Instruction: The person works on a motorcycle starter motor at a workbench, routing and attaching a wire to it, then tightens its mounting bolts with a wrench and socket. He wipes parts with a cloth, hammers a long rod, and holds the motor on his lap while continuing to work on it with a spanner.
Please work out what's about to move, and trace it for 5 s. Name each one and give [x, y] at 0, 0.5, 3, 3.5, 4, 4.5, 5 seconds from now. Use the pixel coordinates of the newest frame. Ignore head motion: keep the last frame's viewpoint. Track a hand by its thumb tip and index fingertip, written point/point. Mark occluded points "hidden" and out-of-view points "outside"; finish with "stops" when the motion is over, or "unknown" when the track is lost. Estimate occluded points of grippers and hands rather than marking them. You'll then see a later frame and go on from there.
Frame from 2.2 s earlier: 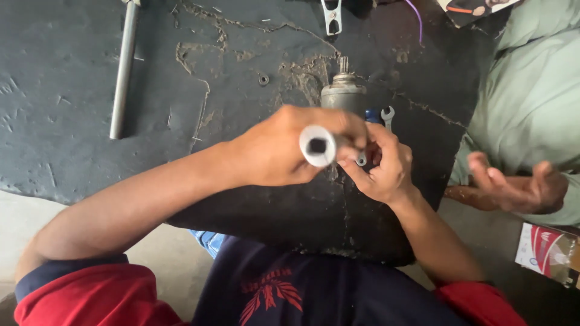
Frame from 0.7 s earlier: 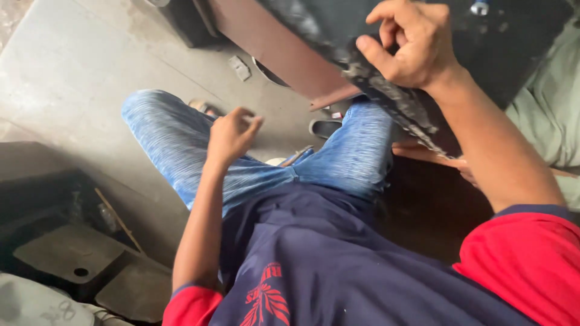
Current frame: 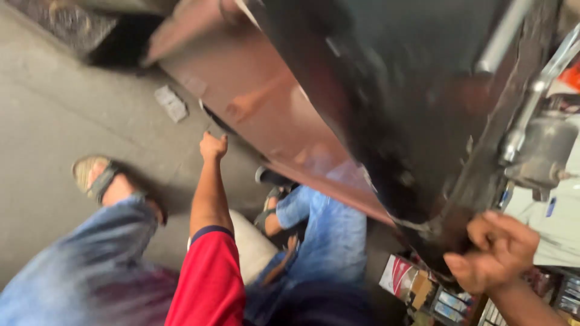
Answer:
round metal pan: [216, 118] [209, 135] [428, 9] [419, 8] [410, 6] [489, 52] [520, 19]
left hand: [227, 135]/[208, 133] [223, 140]/[208, 143] outside unknown
right hand: [457, 254]/[501, 215] [479, 268]/[520, 227] unknown

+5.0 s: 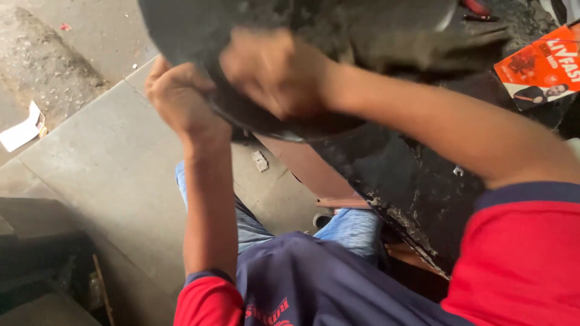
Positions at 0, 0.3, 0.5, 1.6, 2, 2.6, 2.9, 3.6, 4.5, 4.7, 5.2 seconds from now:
round metal pan: [299, 36] [302, 53] [325, 28] [245, 27] [277, 29] [351, 48] [359, 46] [347, 19] [395, 58] [449, 102] [515, 228]
grey starter motor: [436, 134] [436, 134] [436, 134] [436, 134] [436, 134] [436, 134] [436, 134] [473, 142] [435, 169] [435, 169] [409, 111]
olive brown rag: [399, 53] [334, 61] [474, 49] hidden hidden hidden hidden hidden hidden hidden hidden
metal jumper clamp: [548, 99] [548, 99] [548, 99] [548, 99] [548, 99] [526, 56] [519, 40] hidden hidden hidden hidden
left hand: [203, 83]/[196, 76] [232, 89]/[228, 88] [226, 78]/[220, 78] [184, 72]/[180, 73] [217, 67]/[223, 35] [274, 65]/[271, 63] [285, 62]/[280, 64] [302, 41]/[301, 39] [354, 40]/[351, 38] [402, 58]/[394, 68] [440, 193]/[440, 142]
right hand: [314, 71]/[292, 56] [305, 83]/[291, 69] [295, 92]/[299, 85] unknown

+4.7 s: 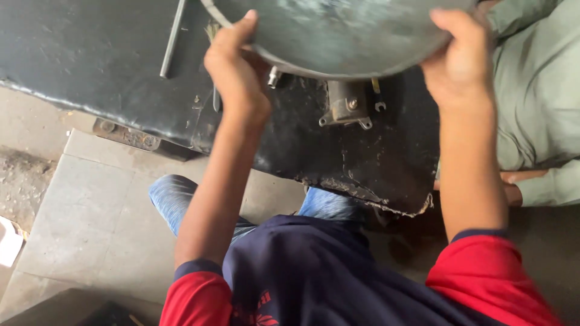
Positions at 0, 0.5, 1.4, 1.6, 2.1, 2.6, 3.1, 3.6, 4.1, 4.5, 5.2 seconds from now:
round metal pan: [340, 25] [471, 94] [444, 111] [444, 112] [373, 100] [383, 97] [443, 82] stops
grey starter motor: [346, 101] [299, 60] [285, 80] [266, 93] [220, 80] [212, 66] stops
small blue and yellow spanner: [377, 89] [377, 89] [321, 54] [280, 39] [297, 2] stops
left hand: [246, 23]/[250, 36] [368, 115]/[346, 68] [317, 93]/[308, 74] [280, 77]/[267, 59] [230, 52]/[226, 38] [230, 69]/[174, 51] [128, 172]/[71, 132] outside outside outside outside
right hand: [446, 18]/outside [536, 162]/[543, 133] [513, 188]/[522, 161] [508, 188]/[516, 162] [445, 151]/[444, 127] [498, 170]/[480, 159] outside outside outside outside outside

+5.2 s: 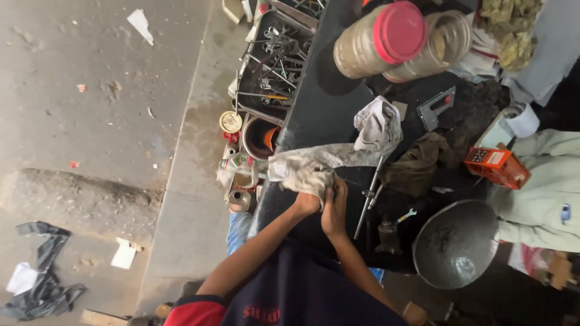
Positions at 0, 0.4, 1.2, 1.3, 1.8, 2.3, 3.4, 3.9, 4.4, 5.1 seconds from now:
stained beige rag: [306, 177] [336, 123] [318, 125] [318, 125] [317, 118] [314, 111] [308, 96] [301, 89] [296, 84] [335, 98]
long T-handle socket wrench: hidden hidden hidden hidden hidden hidden hidden [284, 46] [236, 74] [303, 213]
yellow-handled screwdriver: [276, 97] [276, 97] [276, 97] [275, 96] [284, 67] [283, 53] [283, 53] [283, 53] hidden hidden
left hand: [323, 193]/[327, 180] [295, 154]/[302, 145] [252, 89]/[253, 84] [250, 88]/[252, 83] [269, 85]/[272, 81] [284, 77]/[285, 71] [294, 52]/[291, 42] [296, 58]/[289, 61] [251, 94]/[245, 107] [288, 221]/[285, 216]
right hand: [330, 188]/[334, 175] [350, 110]/[360, 115] [330, 98]/[339, 106] [330, 97]/[339, 106] [330, 93]/[339, 103] [330, 90]/[340, 99] [327, 89]/[336, 98] [321, 84]/[331, 94] [316, 81]/[325, 84] [364, 170]/[332, 156]

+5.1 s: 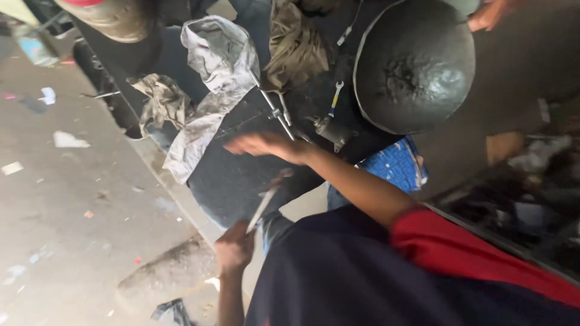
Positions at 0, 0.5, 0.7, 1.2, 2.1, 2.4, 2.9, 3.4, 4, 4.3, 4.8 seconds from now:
grey starter motor: [333, 131] [333, 131] [311, 137] [348, 128] [424, 108] [425, 110] [420, 118] [428, 127] [426, 127] [423, 128] [421, 123]
long T-handle socket wrench: [263, 206] [380, 167] [411, 155] [447, 150] [473, 131] [469, 130] [457, 144] [462, 148] [453, 148] [453, 141] [478, 125]
left hand: [253, 226]/[249, 223] [327, 172]/[306, 149] [310, 133]/[281, 136] [336, 129]/[320, 123] [392, 113]/[389, 95] [389, 116]/[388, 97] [386, 125]/[388, 106] [399, 132]/[397, 121] [394, 131]/[396, 122] [396, 135]/[395, 120] [399, 135]/[399, 113]
right hand: [256, 140]/[230, 146] [411, 160]/[392, 166] [443, 155]/[422, 157] [475, 173]/[457, 164] [519, 137]/[503, 128] [505, 136]/[489, 126] [487, 155]/[466, 140] [489, 160]/[466, 145] [513, 172]/[462, 147] [509, 145]/[461, 138] [559, 138]/[504, 123]

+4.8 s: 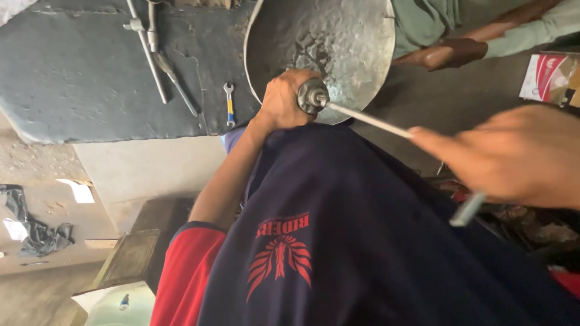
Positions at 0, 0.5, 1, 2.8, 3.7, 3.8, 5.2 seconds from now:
grey starter motor: [310, 95] [314, 95] [322, 102] [328, 111] [324, 107] [323, 104] [311, 96]
long T-handle socket wrench: [390, 128] [444, 138] [438, 157] hidden hidden [461, 173] [425, 150]
left hand: [313, 110]/[320, 83] [321, 107]/[326, 70] [335, 103]/[337, 75] [350, 128]/[342, 78] [334, 94]/[337, 74] [323, 84]/[334, 73] [320, 95]/[329, 72]
right hand: [464, 176]/[417, 136] [506, 167]/[483, 142] [490, 191]/[471, 166] unknown

